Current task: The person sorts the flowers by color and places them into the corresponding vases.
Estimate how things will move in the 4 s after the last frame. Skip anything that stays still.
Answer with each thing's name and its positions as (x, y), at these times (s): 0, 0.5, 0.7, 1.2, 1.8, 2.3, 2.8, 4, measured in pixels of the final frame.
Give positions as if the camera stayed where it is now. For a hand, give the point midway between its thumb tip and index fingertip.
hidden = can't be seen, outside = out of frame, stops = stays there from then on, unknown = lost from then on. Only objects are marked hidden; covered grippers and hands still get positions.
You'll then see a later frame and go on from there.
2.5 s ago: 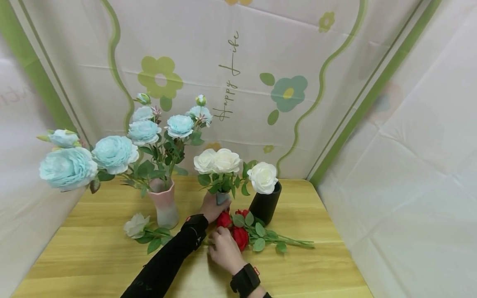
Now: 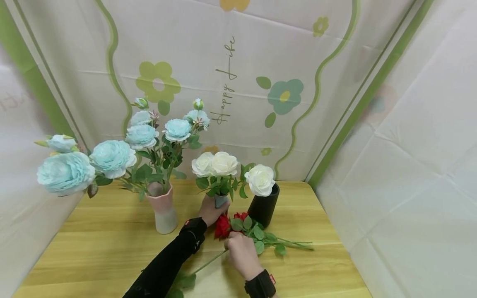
white rose: (181, 283) (197, 285) (197, 281) (201, 276) (272, 192) (312, 169) (314, 173) (307, 186)
right hand: (228, 252) (243, 242) (248, 239) (265, 229) (269, 225) (263, 221) (261, 221) (244, 198)

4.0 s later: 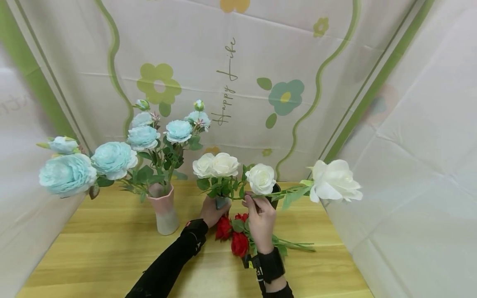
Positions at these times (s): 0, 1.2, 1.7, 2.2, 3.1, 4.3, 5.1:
white rose: (309, 187) (250, 182) (223, 187) (231, 186) (243, 184) (248, 178) (248, 178)
right hand: (245, 199) (237, 192) (224, 200) unknown

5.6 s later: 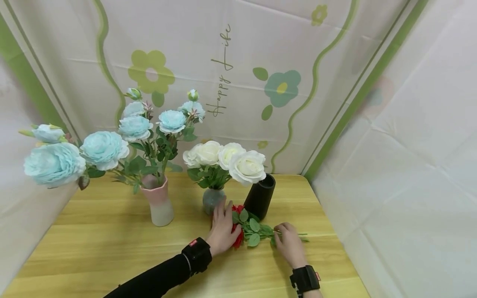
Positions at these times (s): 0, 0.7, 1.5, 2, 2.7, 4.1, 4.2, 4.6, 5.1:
red rose: (244, 236) (244, 236) (244, 236) (241, 236) (243, 244) (264, 232) (267, 225) (312, 192) (339, 181)
left hand: (235, 214) (253, 195) (263, 189) stops
right hand: (274, 234) (270, 235) (269, 237) (269, 236) (268, 234) (282, 221) (283, 219) (290, 210) (297, 195)

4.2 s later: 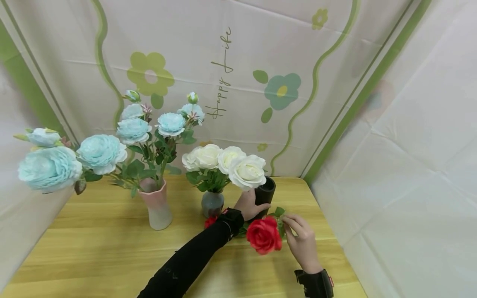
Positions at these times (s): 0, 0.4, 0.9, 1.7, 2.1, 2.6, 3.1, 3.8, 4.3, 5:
red rose: (268, 233) (313, 197) (339, 186) (347, 186) (322, 178) (295, 167) (274, 165) (276, 182) stops
right hand: (283, 223) (290, 214) (297, 198) (302, 184) (284, 185) (269, 185) (266, 187) (271, 196) (269, 211) (259, 235)

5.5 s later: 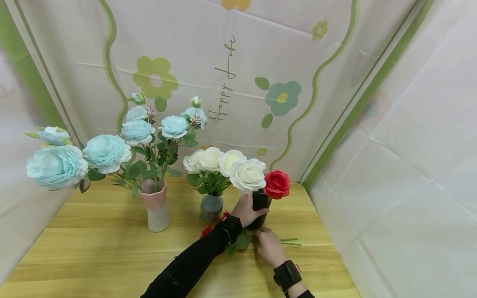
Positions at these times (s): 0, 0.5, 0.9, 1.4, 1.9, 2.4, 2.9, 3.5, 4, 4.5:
red rose: (208, 233) (227, 254) (228, 256) (220, 267) (224, 272) (252, 255) (337, 209) (387, 199) (394, 200) (338, 173)
right hand: (256, 242) (262, 245) (263, 246) (267, 248) (271, 244) (275, 232) (289, 220) (306, 203) (307, 192) (284, 188)

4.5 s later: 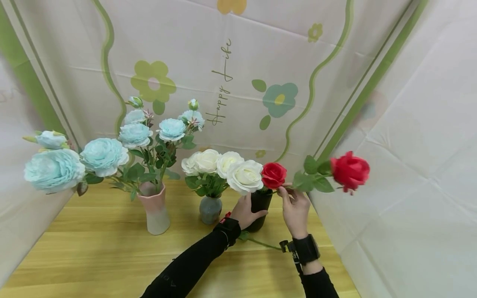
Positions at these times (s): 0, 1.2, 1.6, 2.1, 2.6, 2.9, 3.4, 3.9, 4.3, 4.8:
red rose: (335, 173) (286, 187) (280, 183) stops
red rose: (227, 216) (227, 216) (227, 216) (227, 216) (227, 216) (227, 216) (227, 216) (237, 247) (231, 280) (219, 288)
right hand: (282, 188) (267, 187) (266, 192) (270, 205) (267, 230) (267, 245) (271, 250) (270, 254) (265, 257) (254, 258)

